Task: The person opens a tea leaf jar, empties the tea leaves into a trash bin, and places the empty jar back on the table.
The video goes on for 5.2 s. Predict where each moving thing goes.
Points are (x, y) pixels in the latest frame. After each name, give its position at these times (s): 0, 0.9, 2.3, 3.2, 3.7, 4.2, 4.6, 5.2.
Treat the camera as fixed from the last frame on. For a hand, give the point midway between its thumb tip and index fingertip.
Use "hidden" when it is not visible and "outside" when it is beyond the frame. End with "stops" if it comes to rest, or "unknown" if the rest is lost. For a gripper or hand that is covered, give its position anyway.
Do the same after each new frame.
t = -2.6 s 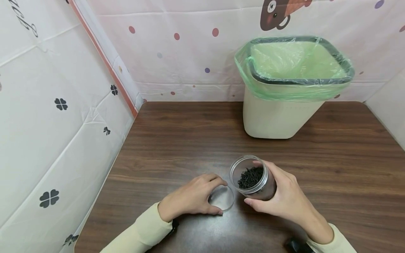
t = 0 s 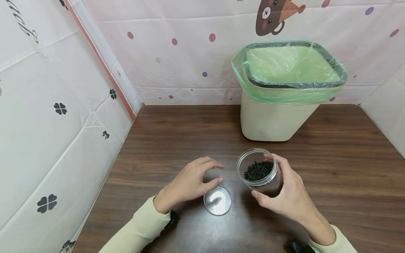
clear plastic jar: (260, 173) (266, 168) (277, 160) (284, 157) (284, 155) (287, 153) (288, 153) (292, 151)
dark tea leaves: (259, 173) (264, 169) (277, 160) (284, 158) (284, 156) (287, 155) (288, 154) (292, 152)
left hand: (225, 175) (227, 172) (231, 166) (234, 162) (235, 159) (235, 158) (237, 158) (239, 155)
right hand: (262, 176) (266, 172) (278, 162) (284, 160) (285, 159) (288, 158) (290, 157) (294, 155)

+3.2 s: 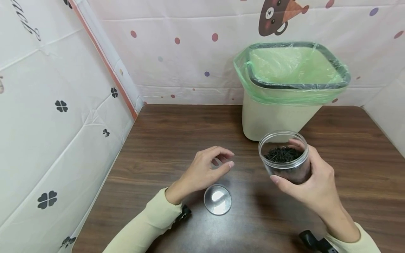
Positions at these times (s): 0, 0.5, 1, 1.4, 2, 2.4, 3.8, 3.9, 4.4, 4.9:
clear plastic jar: (285, 158) (285, 156) (288, 155) (290, 154) (294, 152) (297, 152) (307, 148) (308, 148) (310, 146) (313, 144)
dark tea leaves: (285, 159) (285, 157) (288, 156) (289, 155) (294, 153) (297, 153) (306, 150) (307, 150) (309, 148) (312, 146)
left hand: (235, 162) (236, 160) (236, 158) (238, 158) (240, 155) (242, 153) (246, 145) (246, 144) (248, 143) (250, 141)
right hand: (285, 161) (286, 161) (289, 159) (291, 159) (295, 156) (299, 155) (308, 152) (309, 152) (311, 149) (314, 147)

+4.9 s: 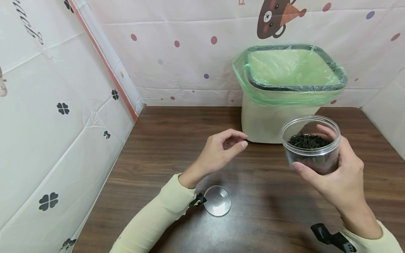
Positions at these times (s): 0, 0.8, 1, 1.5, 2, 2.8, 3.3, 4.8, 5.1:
clear plastic jar: (311, 145) (313, 142) (314, 142) (316, 140) (318, 138) (318, 135) (321, 133) (330, 124) (330, 123)
dark tea leaves: (310, 147) (312, 144) (313, 144) (315, 143) (317, 141) (318, 138) (321, 137) (330, 132) (330, 132)
left hand: (249, 142) (248, 137) (248, 135) (250, 133) (250, 129) (251, 121) (253, 117) (258, 104) (259, 102)
right hand: (312, 148) (314, 146) (315, 145) (317, 143) (318, 141) (319, 138) (322, 136) (330, 126) (330, 125)

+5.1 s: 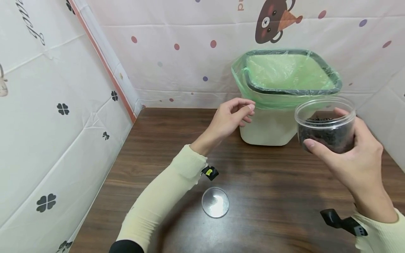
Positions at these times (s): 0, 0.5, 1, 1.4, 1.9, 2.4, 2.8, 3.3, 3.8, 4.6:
clear plastic jar: (325, 126) (330, 120) (332, 116) (332, 114) (332, 111) (335, 107) (339, 102) (342, 96) (347, 92) (354, 84)
dark tea leaves: (325, 134) (330, 130) (332, 126) (332, 124) (333, 121) (337, 118) (341, 114) (346, 107) (350, 104) (361, 93)
left hand: (257, 105) (256, 101) (257, 98) (258, 96) (261, 94) stops
right hand: (325, 128) (332, 122) (332, 117) (332, 114) (333, 110) (344, 107) (351, 102) (352, 96) (355, 91) (366, 83)

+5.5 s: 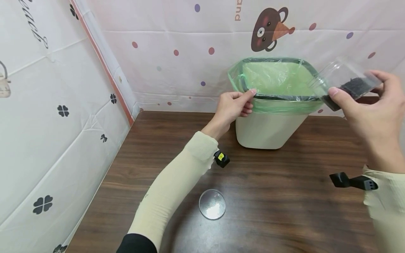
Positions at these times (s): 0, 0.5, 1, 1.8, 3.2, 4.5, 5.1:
clear plastic jar: (345, 84) (344, 81) (339, 79) (337, 78) (336, 73) (333, 69) (331, 69)
dark tea leaves: (349, 91) (348, 86) (341, 85) (341, 81) (339, 76) (334, 74) (320, 80)
right hand: (356, 82) (355, 78) (355, 76) (355, 71) (356, 63) (347, 58) (345, 58)

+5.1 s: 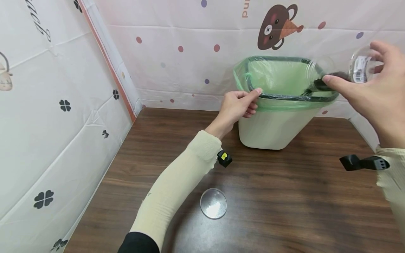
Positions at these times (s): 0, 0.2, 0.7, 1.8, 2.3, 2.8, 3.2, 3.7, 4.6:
clear plastic jar: (341, 70) (341, 71) (336, 68) (327, 70) (322, 70) (321, 66) (314, 69) (312, 72) (331, 76)
dark tea leaves: (329, 81) (326, 82) (321, 83) (314, 86) (307, 90) hidden hidden hidden hidden
right hand: (357, 59) (356, 59) (349, 55) (336, 61) (332, 59) (329, 55) (319, 63) (321, 65) (338, 66)

